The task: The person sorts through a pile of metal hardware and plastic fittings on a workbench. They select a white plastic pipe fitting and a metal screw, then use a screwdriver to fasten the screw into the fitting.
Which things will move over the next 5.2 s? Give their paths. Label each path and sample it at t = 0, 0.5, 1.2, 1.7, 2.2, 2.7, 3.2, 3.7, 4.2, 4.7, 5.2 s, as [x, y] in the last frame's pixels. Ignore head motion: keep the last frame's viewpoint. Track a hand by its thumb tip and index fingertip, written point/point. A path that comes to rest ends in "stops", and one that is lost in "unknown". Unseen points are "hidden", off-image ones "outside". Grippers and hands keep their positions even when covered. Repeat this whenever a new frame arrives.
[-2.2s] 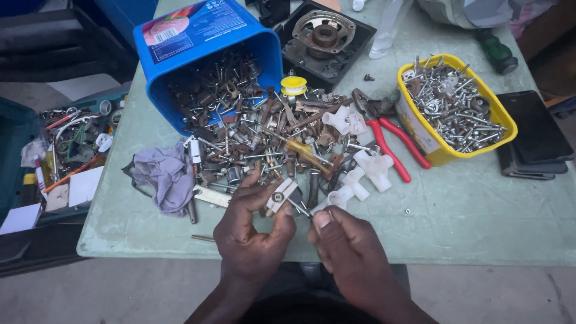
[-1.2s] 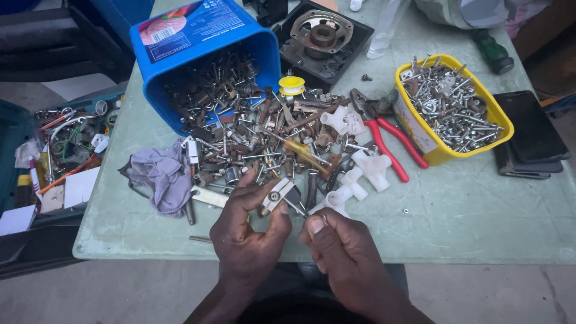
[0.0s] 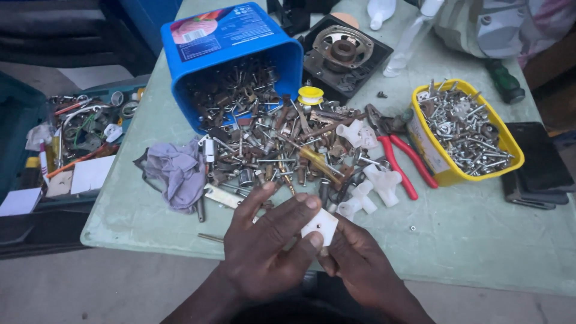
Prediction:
white plastic fitting with metal ends: [320, 227] [314, 226] [307, 225] [305, 220] [290, 207] [298, 212] [317, 236] [313, 233] [305, 215] [304, 213] [313, 215]
small screwdriver with yellowish handle: hidden hidden hidden [323, 238] [322, 231] [320, 232] [321, 232] [321, 232] [322, 232] [327, 229] [329, 227]
left hand: [319, 234]/[316, 217] [316, 236]/[310, 235] [309, 235]/[301, 235] [299, 233]/[287, 218] [293, 217]/[276, 204] [296, 222]/[282, 209] [315, 245]/[308, 241] [310, 248]/[298, 240] [297, 229]/[292, 210] [296, 224]/[296, 209] [305, 227]/[301, 219]
right hand: [329, 230]/[315, 243] [328, 228]/[306, 224] [328, 229]/[310, 214] [331, 244]/[325, 267] [322, 237]/[319, 231] [330, 236]/[318, 255] [342, 234]/[329, 230] [333, 244]/[323, 236] [332, 235]/[331, 265] [332, 240]/[329, 224] [336, 226]/[334, 244]

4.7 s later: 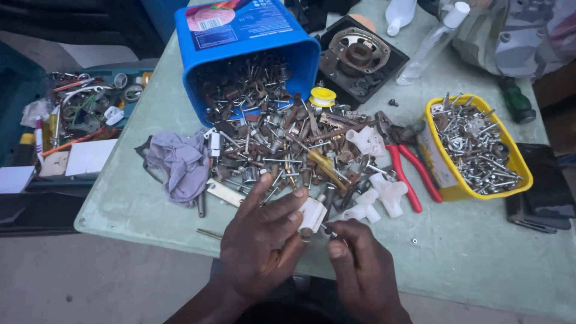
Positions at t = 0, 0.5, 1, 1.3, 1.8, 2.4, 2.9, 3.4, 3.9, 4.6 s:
white plastic fitting with metal ends: [311, 216] [321, 219] [328, 231] [318, 226] [307, 241] [305, 243] [305, 246] [303, 246] [291, 239] [295, 243]
small screwdriver with yellowish handle: [332, 234] [334, 232] hidden hidden hidden hidden hidden hidden hidden [318, 250]
left hand: [302, 227]/[303, 211] [312, 230]/[309, 223] [316, 256]/[321, 236] [310, 235]/[306, 229] [302, 253]/[305, 244] [298, 235]/[302, 222] [296, 235]/[308, 226] [295, 235]/[308, 216] [278, 224]/[302, 210] [286, 222]/[310, 225]
right hand: [337, 245]/[334, 229] [341, 232]/[338, 249] [331, 225]/[312, 218] [330, 228]/[321, 235] [318, 236]/[306, 218] [312, 237]/[300, 227] [314, 240]/[302, 233] [311, 242]/[300, 231] [325, 244]/[318, 219] [327, 254]/[322, 256]

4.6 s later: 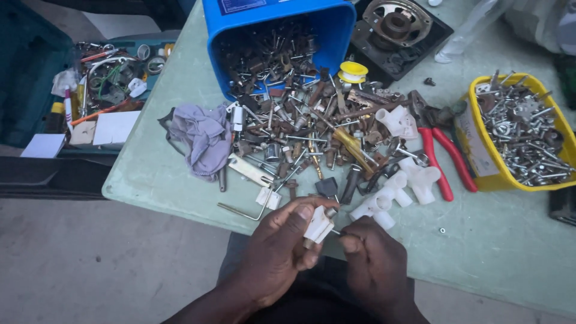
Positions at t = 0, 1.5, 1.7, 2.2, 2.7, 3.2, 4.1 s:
left hand: [310, 203]/[334, 208] [297, 199]/[321, 202] [300, 201]/[323, 205] [300, 201]/[322, 203] [302, 203]/[324, 205] [306, 207]/[328, 211] [302, 200]/[324, 204]
right hand: [351, 239]/[344, 241] [344, 242]/[342, 226] [339, 241]/[336, 239] [342, 242]/[339, 231] [340, 243]/[337, 241] [345, 231]/[342, 272] [341, 235]/[334, 248]

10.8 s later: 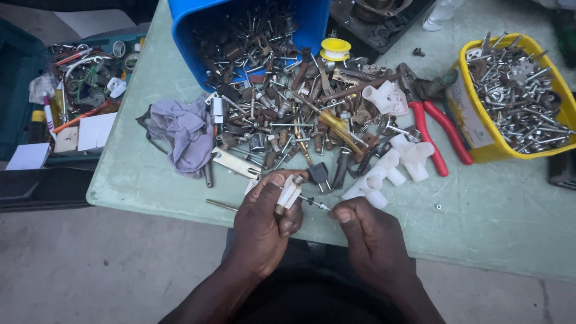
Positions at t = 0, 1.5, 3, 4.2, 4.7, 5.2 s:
white plastic fitting with metal ends: [289, 193] [333, 217] [329, 224] [333, 217] [333, 217] [321, 208]
small screwdriver with yellowish handle: [331, 211] [455, 206] [361, 214] [374, 228] [372, 230] [383, 220]
left hand: [281, 176]/[305, 177] [329, 199]/[340, 197] [335, 196]/[327, 214] [333, 194]/[324, 212] [331, 195]/[322, 213] [313, 186]/[319, 201]
right hand: [343, 211]/[334, 219] [434, 206]/[436, 203] [338, 224]/[346, 207] [350, 233]/[349, 229] [336, 238]/[337, 208] [376, 232]/[367, 211]

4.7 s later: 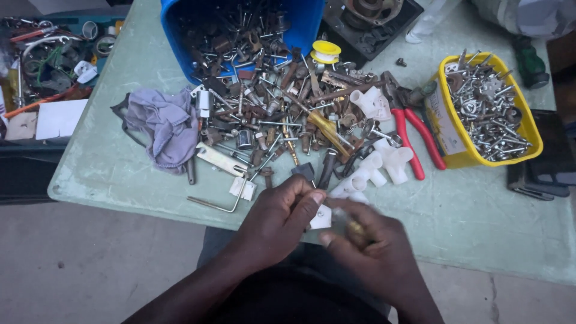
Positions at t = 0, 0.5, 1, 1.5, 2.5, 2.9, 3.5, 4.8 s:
white plastic fitting with metal ends: [320, 217] [308, 208] [301, 199] [304, 190] [288, 182] [291, 183] [294, 191] [301, 190]
small screwdriver with yellowish handle: [356, 230] [368, 221] [340, 213] [340, 211] [345, 214] stops
left hand: [319, 195]/[309, 213] [301, 186]/[306, 201] [292, 180]/[305, 189] [318, 200]/[323, 166] [298, 184]/[311, 173] [302, 187]/[311, 175] [304, 196]/[312, 178] [312, 195]/[315, 180]
right hand: [322, 238]/[324, 208] [361, 232]/[353, 212] [322, 213]/[317, 213] [324, 211]/[316, 209] [353, 229]/[345, 203] [353, 231]/[350, 207] [360, 225]/[349, 227] [351, 226]/[348, 215]

